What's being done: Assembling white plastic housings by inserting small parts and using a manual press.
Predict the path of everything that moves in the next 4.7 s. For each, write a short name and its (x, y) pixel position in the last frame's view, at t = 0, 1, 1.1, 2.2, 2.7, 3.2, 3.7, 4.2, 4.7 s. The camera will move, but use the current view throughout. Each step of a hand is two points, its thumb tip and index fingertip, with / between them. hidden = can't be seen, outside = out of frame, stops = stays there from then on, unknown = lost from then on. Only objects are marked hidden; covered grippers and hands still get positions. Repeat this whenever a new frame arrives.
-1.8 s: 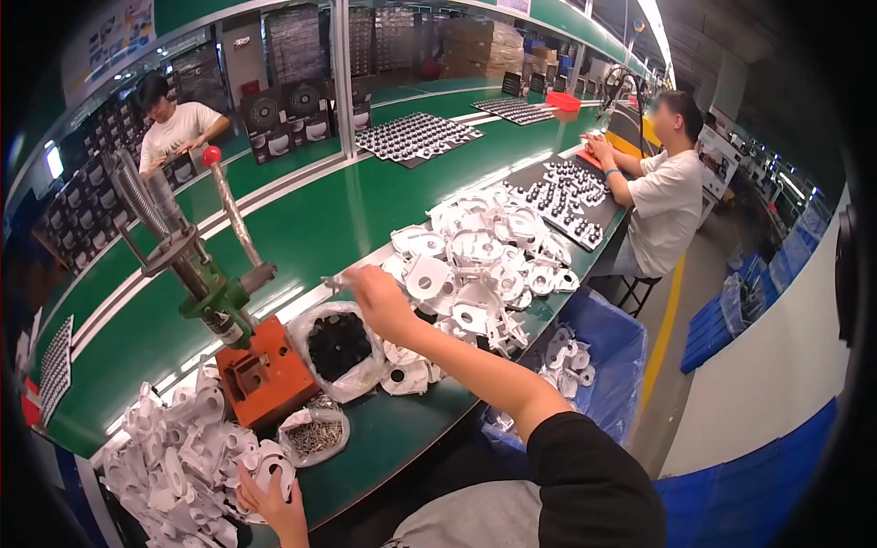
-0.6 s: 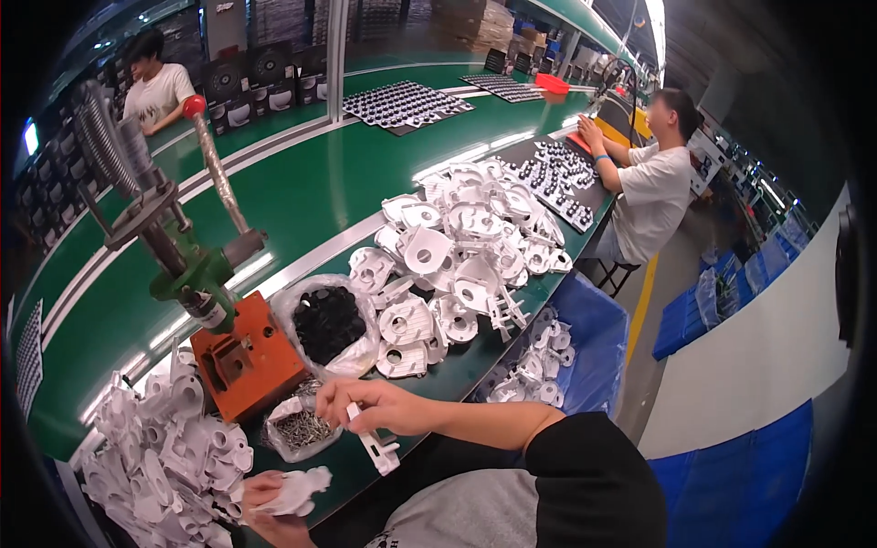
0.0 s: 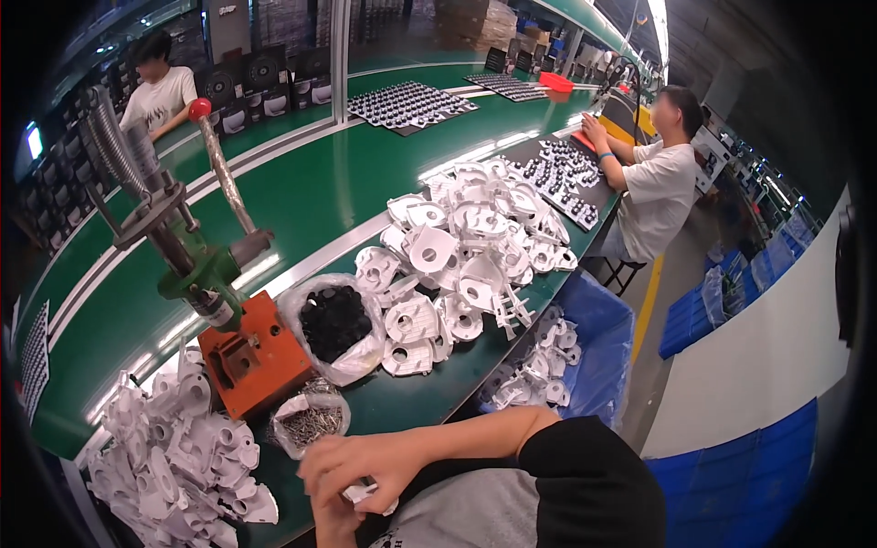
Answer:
white plastic housing with tube socket: (356, 492) (334, 425) (337, 424) (262, 386) (238, 338) (239, 348) stops
white plastic plate with pegs: (377, 497) (359, 438) (360, 440) (278, 371) (260, 337) (263, 350) (259, 352) (263, 350) (267, 347)
small black cap: hidden hidden hidden hidden (326, 307) (256, 335) stops
left hand: (319, 462)/(336, 448) (344, 452)/(323, 416) (348, 453)/(327, 418) (280, 409)/(269, 408) (246, 361)/(241, 360) (283, 382)/(247, 362) (286, 382)/(242, 356) (293, 381)/(251, 342) (295, 380)/(253, 343)
right hand: (362, 506)/(328, 502) (343, 438)/(319, 379) (343, 446)/(318, 390) (335, 321)/(323, 308) (329, 308)/(327, 304) (260, 336)/(257, 329) (265, 341)/(260, 335) (274, 338)/(270, 334) (329, 428)/(328, 425)

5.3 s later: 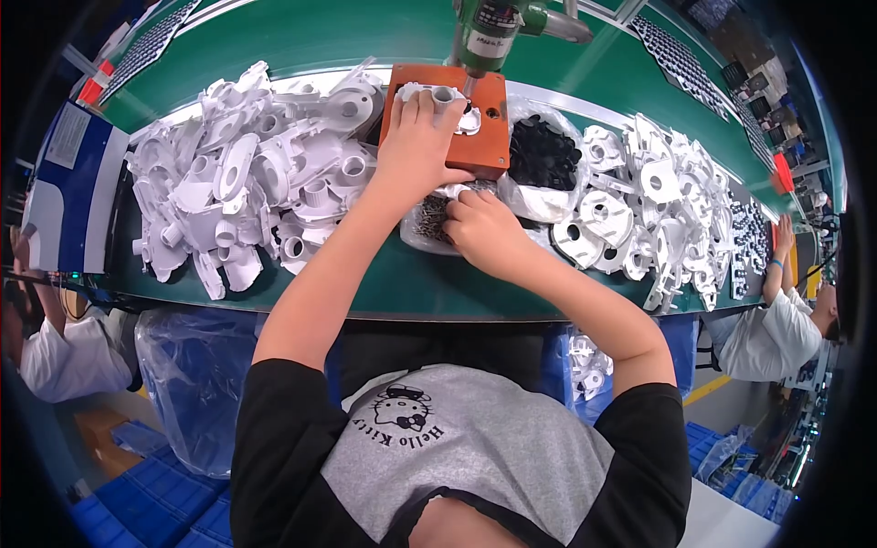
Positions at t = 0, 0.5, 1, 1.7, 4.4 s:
white plastic housing with tube socket: (438, 99) (435, 98) (425, 97) (422, 94) (484, 104)
small metal pin: hidden hidden (503, 130) (473, 99) hidden
left hand: (465, 172)/(460, 102) (467, 173)/(459, 95) (466, 170)/(455, 94) (465, 170)/(443, 96) (454, 106)/(446, 77)
right hand: (456, 237)/(454, 231) (458, 230)/(455, 226) (509, 134)/(502, 132) (475, 99)/(478, 93) (582, 20)/(576, 16)

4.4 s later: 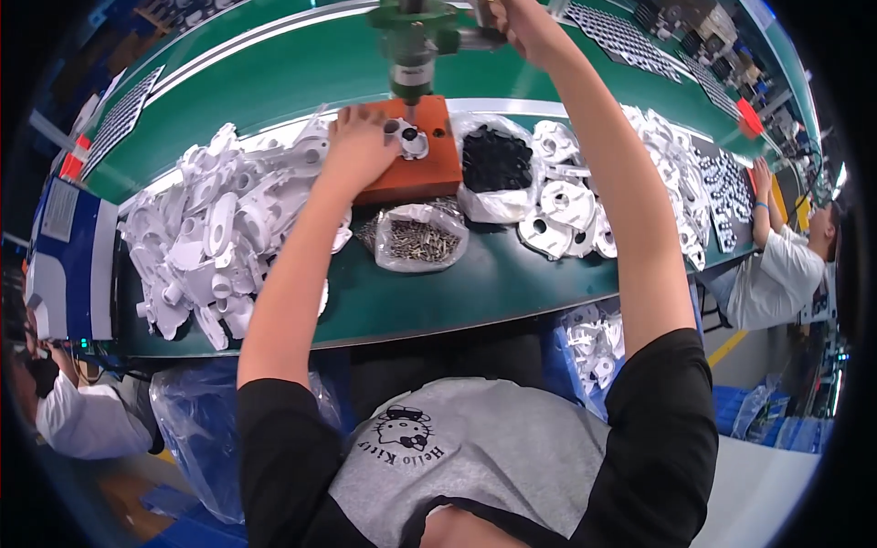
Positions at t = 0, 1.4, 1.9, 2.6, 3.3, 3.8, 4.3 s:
white plastic housing with tube socket: (397, 134) (436, 71) stops
white plastic housing with tube socket: hidden (293, 129) (356, 194) (383, 135) (377, 136) stops
white plastic plate with pegs: hidden (542, 161) (393, 204) (406, 140) (402, 148) stops
press lever with red knob: (485, 12) (463, 7) stops
small black cap: hidden hidden hidden (490, 160) (405, 130) (395, 137) (395, 137)
left hand: (392, 137)/(380, 111) (286, 131)/(273, 132) (353, 235)/(360, 220) (381, 160)/(377, 152) (403, 172)/(377, 157) (401, 176)/(378, 151) (396, 174)/(375, 155)
right hand: (492, 21)/(489, 18) (536, 187)/(551, 125) (379, 248)/(406, 161) (493, 163)/(496, 159) (401, 130)/(405, 127) (410, 140)/(425, 130) (399, 251)/(397, 240)

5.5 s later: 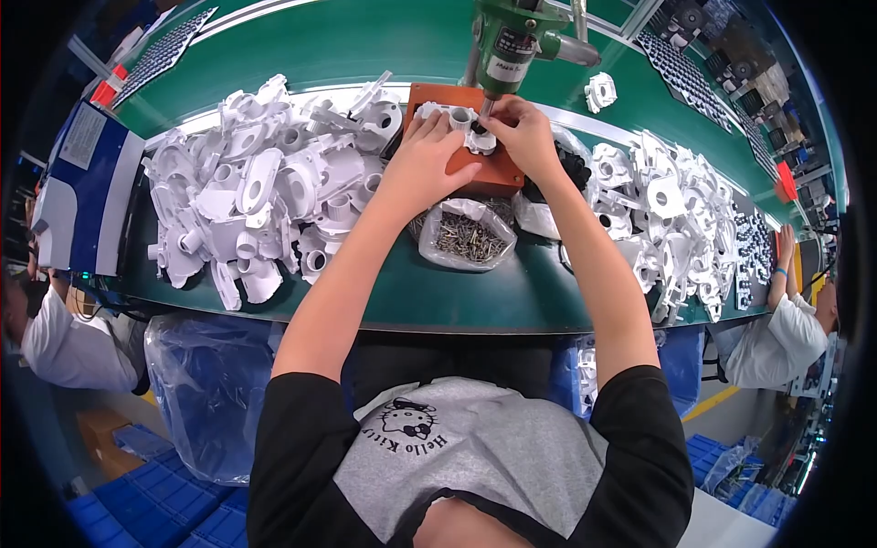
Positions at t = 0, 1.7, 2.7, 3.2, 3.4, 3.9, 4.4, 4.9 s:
white plastic housing with tube socket: (456, 119) (456, 116) (381, 38) (460, 71) stops
white plastic housing with tube socket: (380, 118) (380, 118) (380, 118) (377, 120) (425, 60) (491, 209) (499, 220) (493, 128)
white plastic plate with pegs: (584, 256) (584, 256) (583, 255) (575, 259) (580, 243) (508, 212) (515, 220) (502, 141)
press lever with red knob: (580, 19) (671, 97) (582, 19) stops
left hand: (473, 165)/(453, 141) (480, 188)/(460, 142) (394, 62)/(370, 40) (369, 83)/(364, 70) (390, 82)/(393, 65) (474, 219)/(498, 188) (484, 235)/(467, 219) (462, 160)/(483, 142)
right hand: (484, 119)/(487, 114) (752, 150)/(741, 138) (582, 249)/(596, 216) (575, 282)/(588, 253) (584, 261)/(599, 230) (512, 253)/(530, 186) (514, 238)/(536, 185) (561, 159)/(559, 144)

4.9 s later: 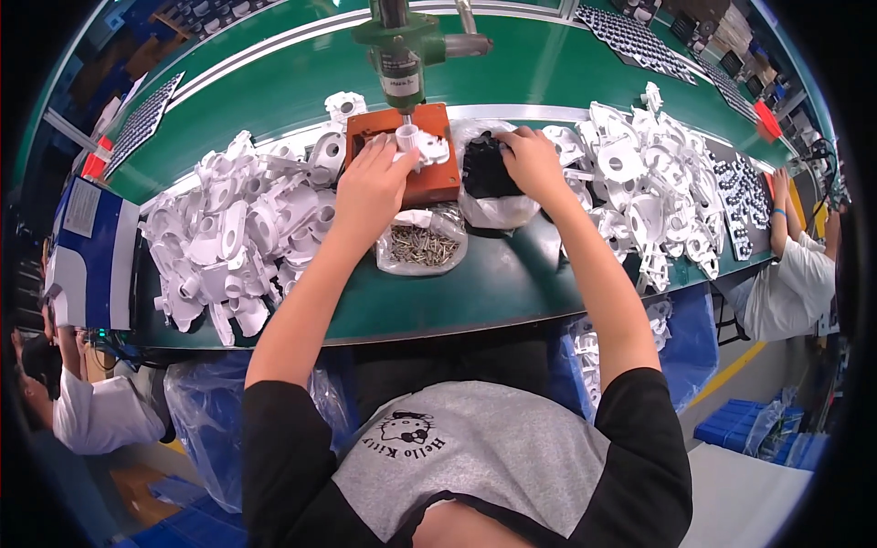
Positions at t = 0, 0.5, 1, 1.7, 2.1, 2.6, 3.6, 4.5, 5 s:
white plastic housing with tube socket: (410, 141) (392, 142) (382, 135) (373, 142) (367, 143) (362, 145) (358, 147) (353, 149) (346, 118)
white plastic plate with pegs: (433, 149) (419, 146) (416, 148) (417, 154) (414, 155) (415, 154) (416, 154) (415, 154) (398, 143)
small black cap: hidden hidden (507, 144) (419, 141) (418, 141) (407, 139) stops
small metal pin: hidden hidden hidden hidden hidden hidden (429, 236) (419, 132) (394, 128)
left hand: (400, 176)/(413, 155) (393, 168)/(401, 151) (397, 157)/(397, 147) (405, 170)/(398, 160) (405, 171)/(397, 162) (404, 171)/(397, 152) (405, 169)/(398, 153) (404, 170)/(400, 148) (388, 161)/(380, 147)
right hand: (504, 152)/(499, 138) (505, 154)/(505, 150) (508, 147)/(509, 143) (422, 136)/(428, 135) (418, 136)/(430, 135) (429, 199)/(434, 187) (436, 241)/(437, 234) (418, 134)/(421, 134) (415, 78)/(420, 82)

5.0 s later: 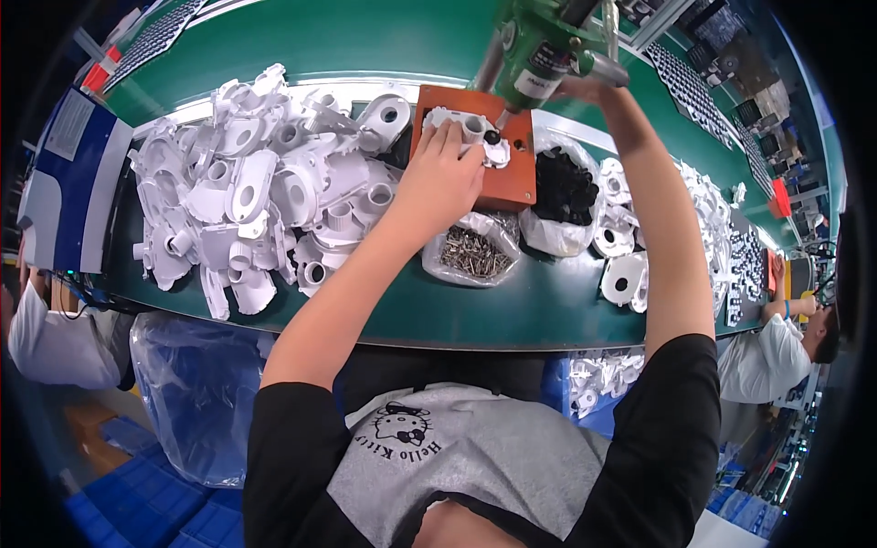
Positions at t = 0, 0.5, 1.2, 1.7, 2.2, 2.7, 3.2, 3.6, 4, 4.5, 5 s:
white plastic housing with tube socket: (469, 129) (510, 172) (537, 261) (490, 117) (578, 123) (578, 123) hidden hidden hidden hidden hidden
white plastic plate with pegs: (496, 153) (532, 175) (518, 168) hidden hidden hidden hidden hidden hidden hidden hidden
white plastic housing with tube socket: (384, 121) (384, 121) (384, 121) (384, 121) (401, 97) (553, 315) (547, 292) (529, 291) (520, 293) (535, 307) (512, 185)
white plastic plate with pegs: (623, 279) (623, 279) (623, 279) (632, 319) (627, 301) (545, 277) (530, 281) (514, 286) (505, 292) (524, 234) (514, 162)
press lever with red knob: (610, 27) (743, 81) (700, 109) (726, 160) stops
small black cap: (492, 137) (492, 137) (518, 154) hidden hidden hidden hidden hidden hidden hidden hidden
left hand: (476, 167)/(472, 147) (505, 186)/(505, 168) (493, 154)/(483, 123) (444, 51)/(423, 23) (408, 69)/(401, 52) (538, 255)/(542, 256) (526, 252)/(527, 263) (504, 251)/(508, 263) (497, 250)/(506, 267) (511, 267)/(494, 264) (489, 185)/(484, 177)

